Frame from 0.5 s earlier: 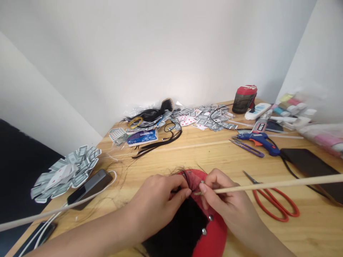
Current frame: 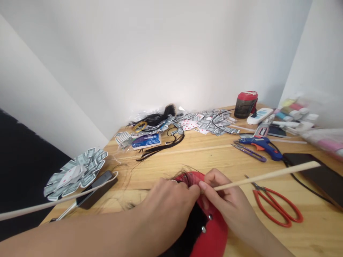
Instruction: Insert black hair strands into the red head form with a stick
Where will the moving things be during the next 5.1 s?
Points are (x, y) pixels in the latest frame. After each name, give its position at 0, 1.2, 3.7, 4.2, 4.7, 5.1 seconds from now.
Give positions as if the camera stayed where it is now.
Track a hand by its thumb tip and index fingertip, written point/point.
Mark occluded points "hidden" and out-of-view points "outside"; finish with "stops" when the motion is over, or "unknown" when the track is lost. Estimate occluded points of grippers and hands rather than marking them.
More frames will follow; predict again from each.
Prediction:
long wooden stick: (257, 178) (240, 172) hidden hidden hidden (241, 206)
left hand: (182, 200)/(189, 201) (171, 219)/(176, 235) unknown
right hand: (199, 179)/(205, 195) (201, 175)/(206, 188) unknown

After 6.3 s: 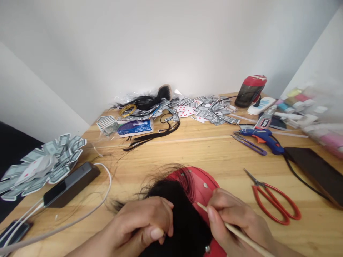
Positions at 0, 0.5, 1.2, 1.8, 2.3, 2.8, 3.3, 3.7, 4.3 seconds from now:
long wooden stick: (247, 239) (285, 214) (285, 209) (272, 184) (250, 173) (243, 169) (248, 170) (248, 170) (251, 170)
thin bunch of black hair strands: hidden hidden (126, 223) (124, 215) (138, 216) hidden hidden hidden hidden
left hand: (160, 228)/(164, 254) (146, 189)/(150, 202) (124, 203)/(128, 224) (123, 202)/(126, 222) (136, 202)/(141, 221) (144, 208)/(147, 230) (148, 217)/(149, 244) (148, 222)/(150, 245) (147, 226)/(147, 251)
right hand: (208, 204)/(221, 240) (212, 191)/(226, 214) (205, 193)/(214, 208) (205, 190)/(211, 204) (203, 185)/(210, 198) (201, 180)/(212, 198) (198, 178)/(214, 199) (198, 179)/(216, 201) (199, 176)/(218, 198)

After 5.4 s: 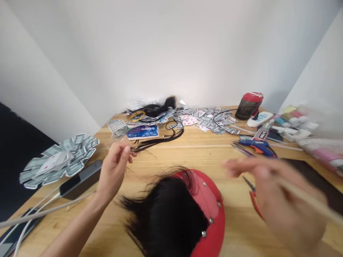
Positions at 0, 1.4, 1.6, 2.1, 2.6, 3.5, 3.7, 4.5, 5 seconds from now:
long wooden stick: hidden (263, 152) (259, 152) (258, 139) (222, 180) (254, 138) (244, 138) (226, 178) (209, 184)
thin bunch of black hair strands: (134, 148) (188, 141) (188, 141) (181, 146) (180, 156) (182, 131) (183, 135) (187, 149) (185, 158)
left hand: (132, 146)/(131, 151) (182, 140)/(178, 153) (180, 142)/(181, 149) (172, 147)/(170, 163) (181, 151)/(179, 164) (152, 123)/(152, 139) (126, 109)/(129, 123) (183, 151)/(183, 166) (184, 157)/(185, 169)

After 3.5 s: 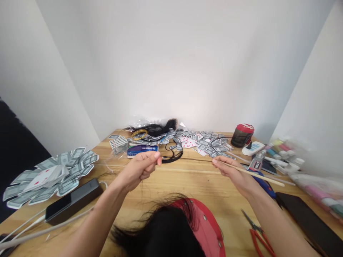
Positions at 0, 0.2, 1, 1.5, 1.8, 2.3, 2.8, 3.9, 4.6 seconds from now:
long wooden stick: (250, 172) (241, 169) (226, 212) (211, 218) (245, 213) (266, 187) (238, 174) (233, 217) (255, 221)
thin bunch of black hair strands: (185, 158) (186, 162) (190, 178) (188, 186) (192, 183) (190, 164) hidden (191, 182) (191, 181)
left hand: (161, 150)/(157, 164) (139, 135)/(138, 146) (186, 179)/(185, 195) (187, 185)/(186, 198) (187, 183)/(184, 192) (173, 160)/(169, 171) (132, 136)/(132, 143) (186, 180)/(185, 195) (184, 178)/(183, 192)
right hand: (212, 158)/(215, 166) (223, 154)/(225, 160) (194, 178)/(193, 186) (189, 188)/(180, 187) (199, 179)/(202, 192) (210, 162)/(214, 171) (222, 156)/(223, 161) (202, 178)/(200, 184) (200, 179)/(203, 189)

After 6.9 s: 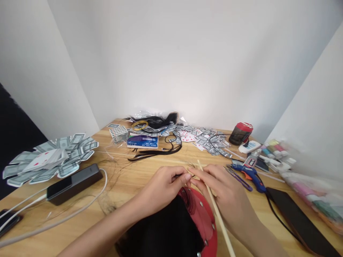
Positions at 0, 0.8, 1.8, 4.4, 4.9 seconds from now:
long wooden stick: (218, 213) (232, 212) (258, 222) (227, 231) (232, 228)
left hand: (191, 174)/(190, 188) (185, 160)/(185, 172) (183, 177)/(186, 188) unknown
right hand: (196, 177)/(190, 177) (187, 173)/(187, 180) (198, 174)/(195, 178) (202, 218)/(207, 222) (201, 212)/(206, 225)

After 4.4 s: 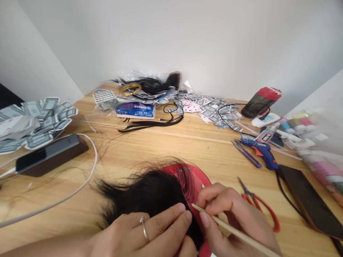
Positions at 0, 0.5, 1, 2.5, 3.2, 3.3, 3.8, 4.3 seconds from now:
long wooden stick: (242, 236) (254, 238) (278, 227) (291, 200) (277, 191) (275, 189) (276, 191) (269, 218)
right hand: (202, 207)/(211, 220) (203, 204)/(210, 225) (203, 200)/(210, 214) (203, 195)/(208, 205) (203, 193)/(209, 201) (204, 192)/(208, 202) (200, 189)/(207, 199) (201, 199)/(213, 211)

